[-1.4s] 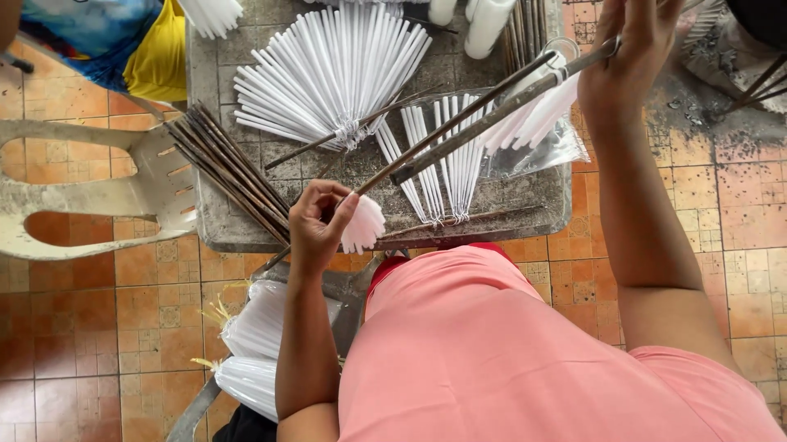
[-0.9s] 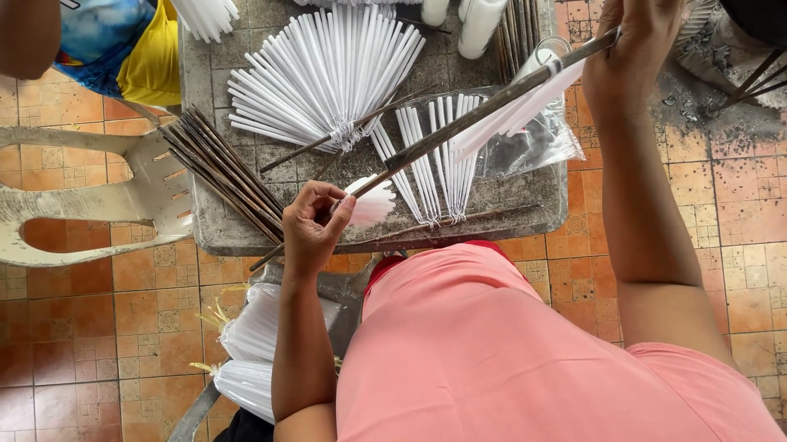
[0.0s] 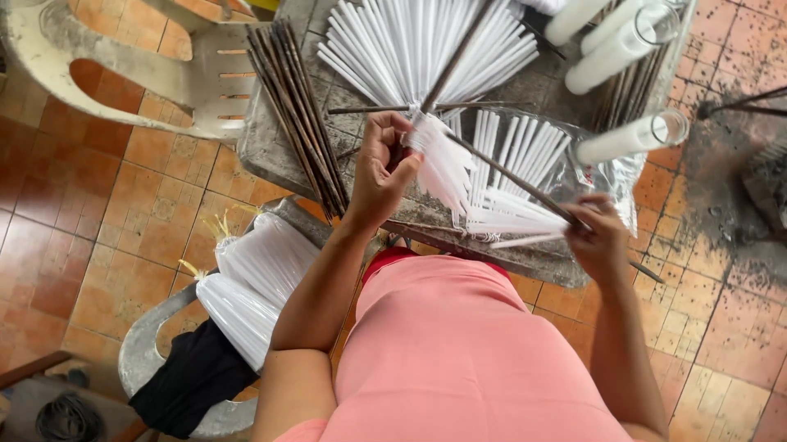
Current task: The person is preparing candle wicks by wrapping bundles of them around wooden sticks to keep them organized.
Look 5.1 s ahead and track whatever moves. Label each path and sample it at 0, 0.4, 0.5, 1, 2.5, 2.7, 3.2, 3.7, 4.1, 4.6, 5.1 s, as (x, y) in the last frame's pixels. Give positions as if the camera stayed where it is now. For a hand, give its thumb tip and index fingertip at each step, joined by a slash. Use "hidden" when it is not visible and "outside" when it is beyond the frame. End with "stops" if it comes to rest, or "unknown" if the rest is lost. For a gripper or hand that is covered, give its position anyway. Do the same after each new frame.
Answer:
wooden stick with large bundle of white candles: (437, 157) (388, 146) (392, 115) (427, 59) (423, 95) stops
wooden stick with small bundle of white candles: (523, 219) (555, 219) (551, 207) (516, 151) (388, 175) (400, 179) (430, 170) (420, 169) (411, 188) (411, 191) (402, 175)
left hand: (421, 162)/(415, 137) (408, 70)/(409, 57) (407, 24)/(404, 8) (417, 85)/(417, 76) (409, 232)/(411, 226) (423, 239)/(422, 231) (409, 177)/(406, 176) (435, 220)/(433, 215) (443, 247)/(443, 245) (447, 246)/(446, 247) (436, 220)/(434, 218)
right hand: (567, 224)/(555, 203) (600, 234)/(598, 224) (594, 224)/(592, 214) (564, 189)/(566, 171) (500, 254)/(504, 237) (498, 252)/(507, 239) (458, 245)/(455, 222) (452, 180)/(431, 185) (496, 223)/(466, 216) (511, 236)/(480, 226) (494, 210)/(480, 207)

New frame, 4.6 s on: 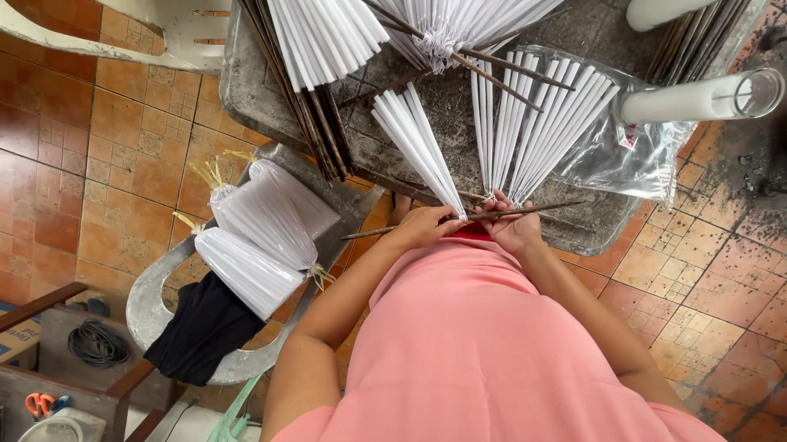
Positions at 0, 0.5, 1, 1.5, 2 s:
wooden stick with small bundle of white candles: (422, 155) (412, 133) (424, 115) (439, 110) (451, 116)
left hand: (460, 223)/(458, 221) (448, 186)/(445, 182) (455, 169)/(451, 162) (475, 159)/(474, 149) (542, 177)/(545, 161)
right hand: (530, 203)/(497, 192) (514, 175)/(499, 169) (498, 208)/(491, 188) (532, 219)/(543, 216) (569, 237)/(579, 232)

